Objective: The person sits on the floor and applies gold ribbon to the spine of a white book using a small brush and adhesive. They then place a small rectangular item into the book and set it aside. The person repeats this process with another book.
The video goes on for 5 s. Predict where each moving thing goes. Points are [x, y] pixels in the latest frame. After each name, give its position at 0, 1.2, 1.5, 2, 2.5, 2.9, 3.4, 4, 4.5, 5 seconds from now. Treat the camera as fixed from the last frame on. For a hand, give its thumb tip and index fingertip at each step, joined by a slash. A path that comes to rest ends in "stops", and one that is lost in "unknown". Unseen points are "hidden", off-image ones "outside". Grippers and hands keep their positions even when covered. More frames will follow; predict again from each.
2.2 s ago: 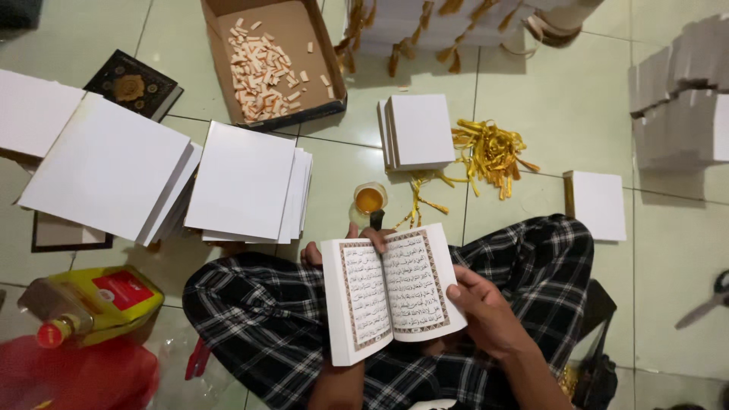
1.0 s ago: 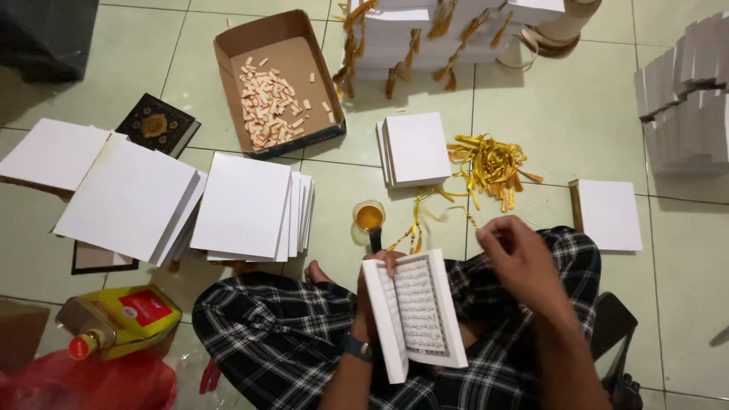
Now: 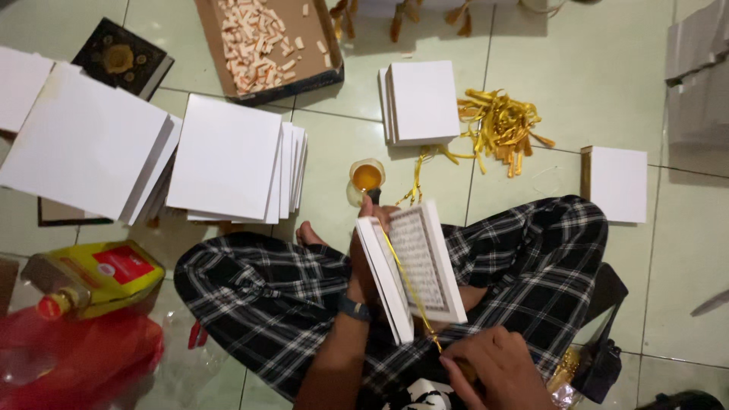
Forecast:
white coverless book: [410, 271] [424, 285] [429, 273] [437, 241] [427, 239] [480, 224] [447, 260] [360, 229] [335, 230] [344, 198]
gold ribbon with tassel: [410, 287] [405, 322] [404, 331] hidden hidden hidden [520, 217] [436, 277] [401, 281] [413, 211]
small black brush: [374, 197] [374, 197] [374, 197] [374, 197] [374, 197] [374, 197] hidden hidden [375, 202] [398, 194]
left hand: [373, 213]/[390, 250] [359, 219]/[396, 209] [360, 220]/[395, 207] [359, 193]/[381, 179] [341, 200]/[360, 181] [432, 252]/[430, 226] [366, 219]/[371, 189] [335, 228]/[342, 210] [297, 208]/[336, 210] [309, 194]/[331, 188]
right hand: [450, 370]/[449, 367] [466, 297]/[449, 279] [446, 295]/[454, 269] [461, 238]/[456, 227] [448, 238]/[442, 233] [497, 242]/[494, 222] [483, 283]/[474, 260] [383, 302]/[383, 285] [364, 219]/[379, 208] [399, 222]/[402, 193]

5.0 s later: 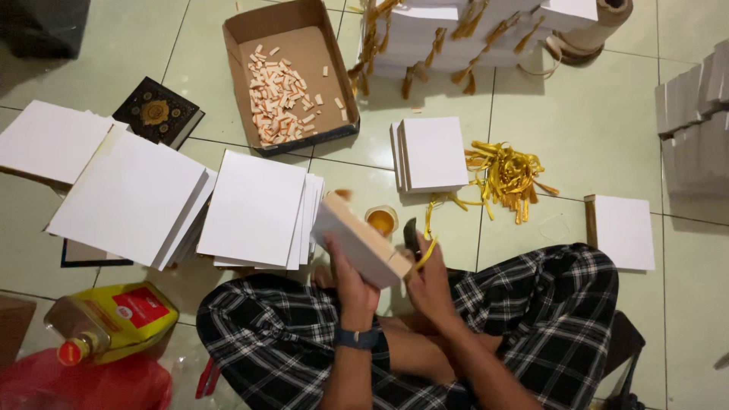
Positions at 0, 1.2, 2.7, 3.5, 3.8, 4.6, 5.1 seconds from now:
white coverless book: [360, 241] [362, 245] [361, 237] [366, 235] [357, 222] [366, 213] [385, 235]
gold ribbon with tassel: [426, 254] [426, 257] [410, 252] [414, 248] [396, 235] [406, 237] [424, 245]
small black brush: [411, 237] [393, 221] [424, 209] [432, 208] [426, 217] [431, 215] [466, 224]
small cup of amber glue: [382, 221] [381, 226] [402, 227] stops
left hand: [328, 238]/[347, 231] [321, 235]/[322, 257] [327, 229]/[358, 230] [321, 236]/[350, 231] [325, 214]/[355, 212] [323, 199]/[346, 185] [355, 224]/[376, 224]
right hand: [412, 264]/[415, 236] [389, 233]/[392, 232] [441, 200]/[438, 219] [444, 197]/[444, 217] [436, 203]/[441, 223] [445, 199]/[443, 218] [501, 219]/[482, 219]

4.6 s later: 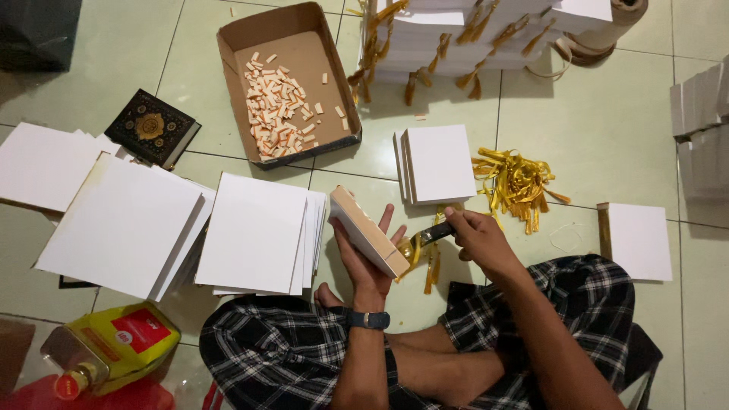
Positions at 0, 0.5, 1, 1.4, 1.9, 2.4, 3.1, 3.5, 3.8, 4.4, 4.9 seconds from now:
white coverless book: [368, 232] [388, 255] [394, 291] [389, 298] [394, 303] [391, 300] [375, 287] [380, 288] [374, 283] [400, 307] [404, 308]
gold ribbon with tassel: [410, 257] [429, 265] [369, 228] [366, 225] [375, 232] [366, 220] [348, 217] [345, 211] [339, 215] [378, 225] [389, 234]
small black brush: [436, 232] [474, 246] [456, 292] [420, 319] [409, 306] [449, 347] [434, 341] [459, 349] [449, 366] [417, 291] [424, 296]
left hand: [322, 221]/[347, 202] [357, 245]/[378, 242] [366, 286]/[375, 258] [363, 298]/[374, 264] [368, 300]/[372, 262] [364, 295]/[371, 260] [346, 291]/[351, 254] [349, 290]/[355, 251] [342, 286]/[344, 255] [369, 297]/[374, 261] [377, 300]/[383, 265]
right hand: [450, 215]/[448, 234] [511, 242]/[491, 240] [493, 314]/[485, 286] [452, 352]/[443, 329] [440, 338]/[435, 314] [479, 375]/[471, 353] [463, 376]/[457, 350] [491, 379]/[486, 356] [474, 396]/[469, 378] [444, 317]/[441, 299] [451, 318]/[448, 300]

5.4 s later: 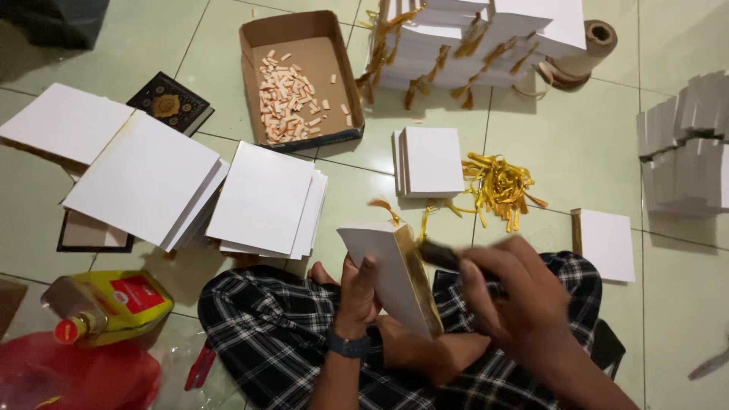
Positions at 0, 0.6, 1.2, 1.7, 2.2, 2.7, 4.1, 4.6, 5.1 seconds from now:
white coverless book: [393, 277] [381, 266] [380, 269] [387, 278] [383, 248] [389, 250] [408, 264] [411, 269] [413, 274]
gold ribbon with tassel: [385, 207] [374, 206] [378, 213] [398, 246] [420, 282] [419, 280] [427, 298] [427, 309] [424, 315]
small black brush: [444, 256] [463, 322] [432, 312] [410, 251] [484, 312] [443, 291] [440, 267] [441, 262] [457, 260]
left hand: [369, 264]/[376, 239] [354, 258]/[365, 236] [356, 258]/[367, 236] [366, 264]/[375, 243] [359, 240]/[390, 231] [369, 242]/[397, 234] [390, 247]/[416, 246] [396, 253]/[417, 251] [401, 255]/[426, 258]
right hand: [466, 274]/[464, 259] [494, 334]/[488, 326] [448, 333]/[446, 318] [427, 279]/[429, 263] [511, 333]/[507, 288] [463, 316]/[462, 294] [472, 289]/[463, 271] [467, 286]/[461, 261] [485, 279]/[477, 254]

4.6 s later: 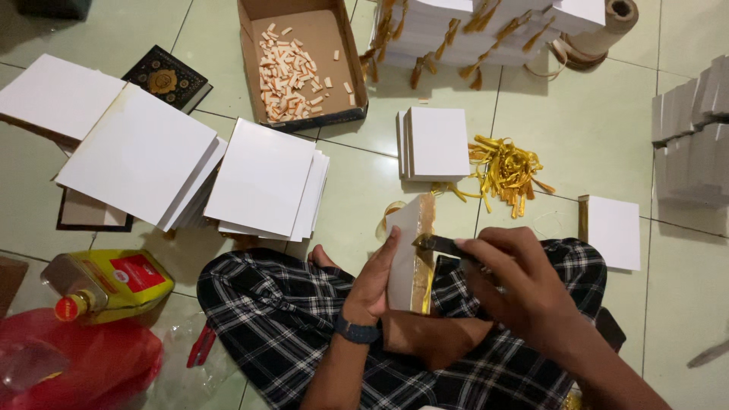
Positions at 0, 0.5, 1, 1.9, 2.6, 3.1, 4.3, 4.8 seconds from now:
white coverless book: [411, 253] [413, 258] [418, 265] [413, 275] [415, 279] [412, 280] [400, 260] [401, 261]
gold ribbon with tassel: [427, 294] [423, 299] [427, 307] hidden [427, 298] [428, 285] [403, 292] [395, 304]
small black brush: [443, 246] [460, 244] [470, 215] [477, 188] [450, 316] [432, 315] [455, 220] [430, 273]
left hand: [396, 237]/[418, 235] [402, 238]/[428, 242] [406, 242]/[427, 242] [403, 248]/[414, 239] [402, 248]/[423, 245] [401, 248]/[427, 248] [388, 239]/[413, 243] [394, 238]/[411, 268]
right hand: [469, 271]/[464, 245] [487, 264]/[481, 239] [489, 231]/[479, 210] [485, 208]/[484, 187] [463, 332]/[456, 320] [446, 324]/[436, 318] [466, 246]/[468, 228] [452, 286]/[449, 277]

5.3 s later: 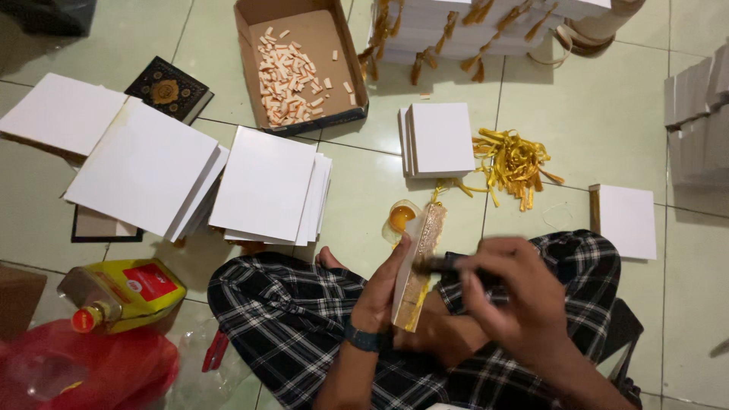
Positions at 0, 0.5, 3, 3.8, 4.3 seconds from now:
white coverless book: [417, 268] [354, 263] [379, 243] [392, 267] [388, 271]
gold ribbon with tassel: [419, 303] [363, 295] [398, 244] [415, 229] [415, 230]
small black brush: [444, 263] [427, 237] hidden hidden hidden
small cream and orange strip: hidden hidden [397, 122] [439, 223] [426, 229]
left hand: [407, 245]/[435, 242] [324, 256]/[366, 251] [365, 241]/[370, 231] [402, 280]/[326, 259] [404, 280]/[399, 275]
right hand: [467, 284]/[465, 267] [425, 266]/[439, 244] [398, 133]/[396, 126] [450, 241]/[453, 226] [439, 257]/[434, 237]

